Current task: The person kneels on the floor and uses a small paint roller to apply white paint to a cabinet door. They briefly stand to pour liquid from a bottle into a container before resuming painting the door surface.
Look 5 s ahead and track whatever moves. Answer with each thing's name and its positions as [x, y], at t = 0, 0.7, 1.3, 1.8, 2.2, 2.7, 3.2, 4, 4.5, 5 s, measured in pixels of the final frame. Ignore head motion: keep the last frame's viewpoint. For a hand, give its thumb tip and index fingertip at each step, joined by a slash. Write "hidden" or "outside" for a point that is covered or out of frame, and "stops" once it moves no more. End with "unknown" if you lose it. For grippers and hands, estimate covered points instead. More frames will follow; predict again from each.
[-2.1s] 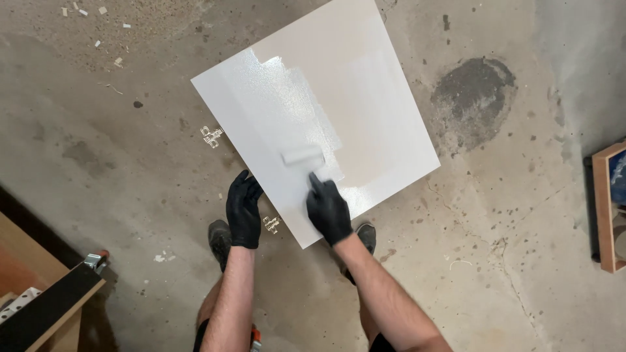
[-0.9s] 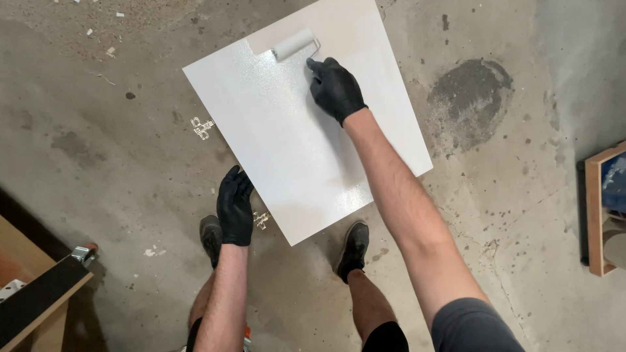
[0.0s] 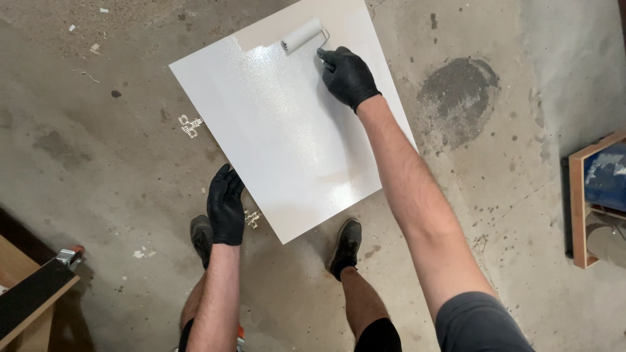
small white paint roller: [304, 38] [344, 79] [374, 164] [353, 29] [393, 154] [354, 9] [394, 146] [389, 136] [390, 118] [380, 152]
right hand: [322, 73]/[320, 58] [354, 115]/[351, 99] [380, 196]/[380, 177] [373, 63]/[369, 53] [402, 184]/[402, 166] [381, 38]/[372, 22] [404, 176]/[402, 162] [400, 166]/[398, 151] [387, 159]/[391, 142] [356, 186]/[368, 173]

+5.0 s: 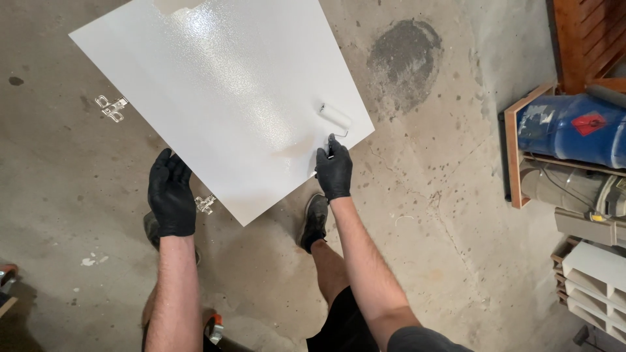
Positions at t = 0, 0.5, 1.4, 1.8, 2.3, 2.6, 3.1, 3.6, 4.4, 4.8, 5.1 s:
small white paint roller: [335, 118] [318, 135] [286, 147] [271, 204] [370, 114] [292, 183] [359, 114] [374, 118] [300, 188] [267, 230] [264, 214]
left hand: [163, 170]/[165, 152] [167, 172]/[170, 153] [170, 171]/[174, 154] [165, 173]/[170, 155] [166, 173]/[170, 155] [164, 173]/[169, 154] [165, 175]/[171, 156] [168, 175]/[174, 157] stops
right hand: [314, 155]/[325, 142] [290, 169]/[305, 156] [271, 185]/[282, 169] [258, 233]/[268, 221] [344, 133]/[355, 130] [274, 208]/[281, 204] [338, 133]/[349, 129] [352, 137]/[362, 132] [283, 221]/[292, 210] [264, 267]/[271, 249] [279, 240]/[272, 219]

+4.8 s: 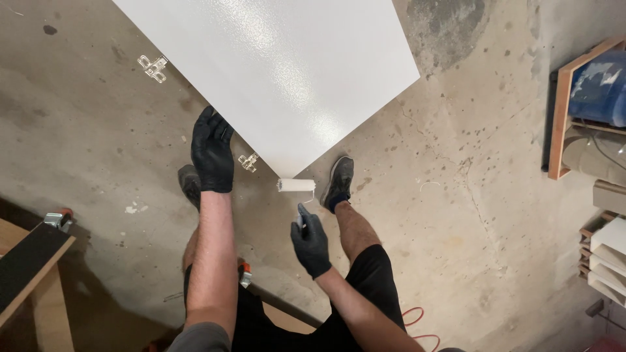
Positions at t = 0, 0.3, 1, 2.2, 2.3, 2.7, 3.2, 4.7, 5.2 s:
small white paint roller: [297, 187] [295, 172] outside outside outside outside outside hidden hidden
left hand: [206, 126]/[210, 107] [200, 128]/[213, 109] [210, 131]/[229, 110] [221, 123]/[233, 109] [220, 123]/[233, 109] [222, 123]/[232, 109] [217, 125]/[234, 112] stops
right hand: [294, 222]/[301, 205] [309, 197]/[303, 177] [202, 34]/[184, 10] outside outside outside outside unknown

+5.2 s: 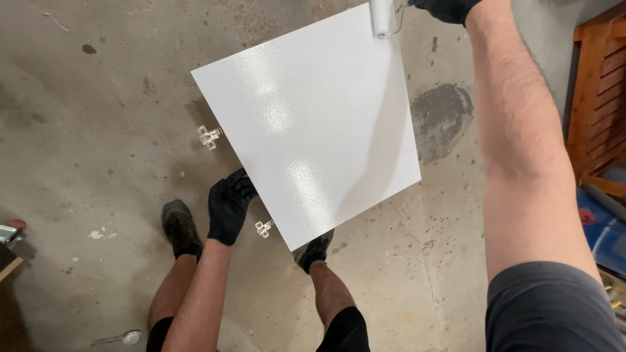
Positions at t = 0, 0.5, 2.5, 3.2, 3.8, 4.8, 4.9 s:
small white paint roller: hidden [406, 14] [336, 28] [298, 47] [236, 84] [302, 230] [301, 227]
left hand: [226, 180]/[245, 168] [224, 180]/[245, 169] [232, 180]/[252, 171] [242, 179]/[255, 169] [242, 186]/[261, 175] [251, 272]/[256, 253] [265, 286]/[269, 268]

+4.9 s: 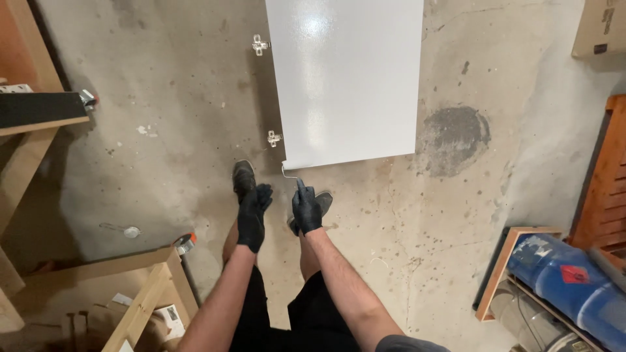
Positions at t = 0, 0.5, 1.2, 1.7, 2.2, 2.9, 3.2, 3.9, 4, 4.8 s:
small white paint roller: [298, 165] [292, 37] [294, 165] [303, 151] [295, 2] [317, 168] [318, 109] [313, 123] [314, 160] [323, 6]
left hand: [253, 193]/[262, 184] [255, 197]/[267, 187] [258, 200]/[264, 189] [268, 200]/[274, 190] [269, 195]/[273, 184] [283, 204]/[286, 193] [285, 204]/[287, 195] [286, 201]/[289, 189] [289, 200]/[292, 189] [289, 196]/[292, 185]
right hand: [296, 192]/[296, 177] [292, 65]/[294, 54] [291, 193]/[293, 177] [301, 175]/[303, 161] [298, 34]/[298, 23] [314, 196]/[317, 181] [313, 137]/[317, 124] [310, 149]/[312, 139] [311, 185]/[314, 172] [322, 37]/[322, 27]

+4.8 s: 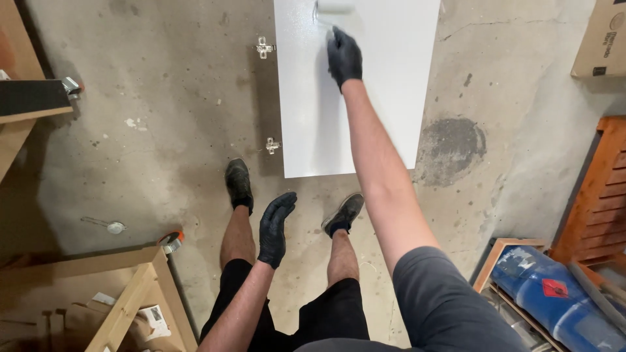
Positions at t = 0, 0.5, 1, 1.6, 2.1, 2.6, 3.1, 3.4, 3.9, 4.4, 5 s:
small white paint roller: [335, 8] [325, 150] [334, 138] [343, 50] [337, 175] [352, 36] [348, 120] [350, 175] [370, 46] [361, 102] [364, 142]
left hand: [285, 207]/[289, 196] [295, 208]/[299, 196] [304, 211]/[309, 199] [297, 206]/[303, 194] [316, 212]/[321, 201] [309, 213]/[315, 202] [310, 212]/[315, 200] [322, 214]/[328, 202] [319, 213]/[325, 200] [321, 212]/[328, 201] [338, 219]/[344, 208]
right hand: [331, 41]/[332, 30] [321, 175]/[324, 165] [329, 163]/[332, 152] [340, 78]/[341, 70] [333, 201]/[336, 188] [350, 62]/[349, 54] [345, 146]/[348, 135] [345, 202]/[349, 187] [363, 71]/[366, 61] [357, 128]/[359, 117] [359, 167]/[362, 156]

